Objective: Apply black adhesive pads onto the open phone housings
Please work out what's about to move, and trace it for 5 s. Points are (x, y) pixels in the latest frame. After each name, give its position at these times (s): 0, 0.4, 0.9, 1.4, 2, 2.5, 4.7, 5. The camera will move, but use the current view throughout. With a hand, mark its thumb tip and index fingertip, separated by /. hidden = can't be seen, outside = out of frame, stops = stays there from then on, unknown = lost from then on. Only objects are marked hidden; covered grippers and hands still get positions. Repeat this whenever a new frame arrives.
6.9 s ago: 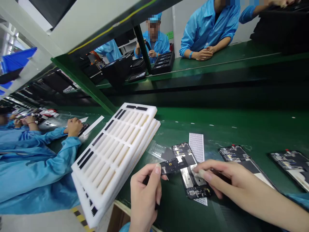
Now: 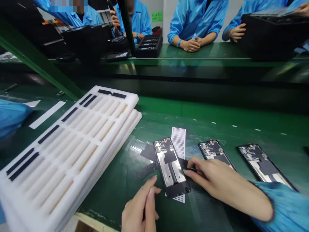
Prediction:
open phone housing: (171, 167) (171, 167) (171, 167) (171, 167) (171, 167) (171, 167) (171, 167) (168, 155)
small black speaker cover: (178, 189) (178, 189) (178, 189) (178, 189) (178, 189) (178, 189) (178, 189) (176, 173)
black tweezers: (196, 171) (201, 154) (208, 132) (214, 205) (204, 200) (201, 201) hidden hidden
left hand: (151, 194)/(156, 180) (156, 181)/(159, 170) (170, 165)/(174, 154) (168, 227)/(174, 210) (167, 225)/(172, 202) (166, 222)/(169, 203) unknown
right hand: (188, 172)/(191, 174) (193, 143)/(199, 161) (201, 127)/(199, 138) (204, 203)/(194, 201) (195, 199)/(185, 195) (192, 203)/(181, 199) unknown

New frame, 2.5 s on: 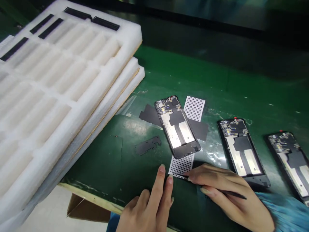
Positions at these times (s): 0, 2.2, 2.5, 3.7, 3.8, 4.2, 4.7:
open phone housing: (177, 126) (177, 126) (174, 129) outside stops
small black speaker cover: (148, 146) hidden (148, 149) (182, 169) (193, 175) (220, 190) (162, 173)
black tweezers: (220, 189) hidden hidden (295, 158) (299, 174) (307, 190) outside

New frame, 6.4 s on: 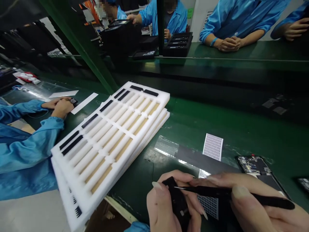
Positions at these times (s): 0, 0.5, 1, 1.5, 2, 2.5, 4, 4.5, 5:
open phone housing: (261, 177) (261, 177) (261, 177) (261, 177) (261, 177) (261, 177) (261, 177) (278, 185) (233, 182)
small black speaker cover: hidden (193, 222) (179, 182) (201, 180) (222, 177) (241, 175) (273, 192) (278, 205) (281, 214)
black tweezers: hidden hidden outside (268, 148) (263, 150) outside outside outside hidden

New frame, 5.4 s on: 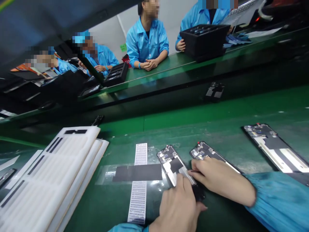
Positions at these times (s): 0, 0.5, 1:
small black speaker cover: (196, 192) (187, 191) (160, 186)
left hand: (199, 209)/(189, 186) (191, 196)/(187, 191) (170, 190)/(169, 191)

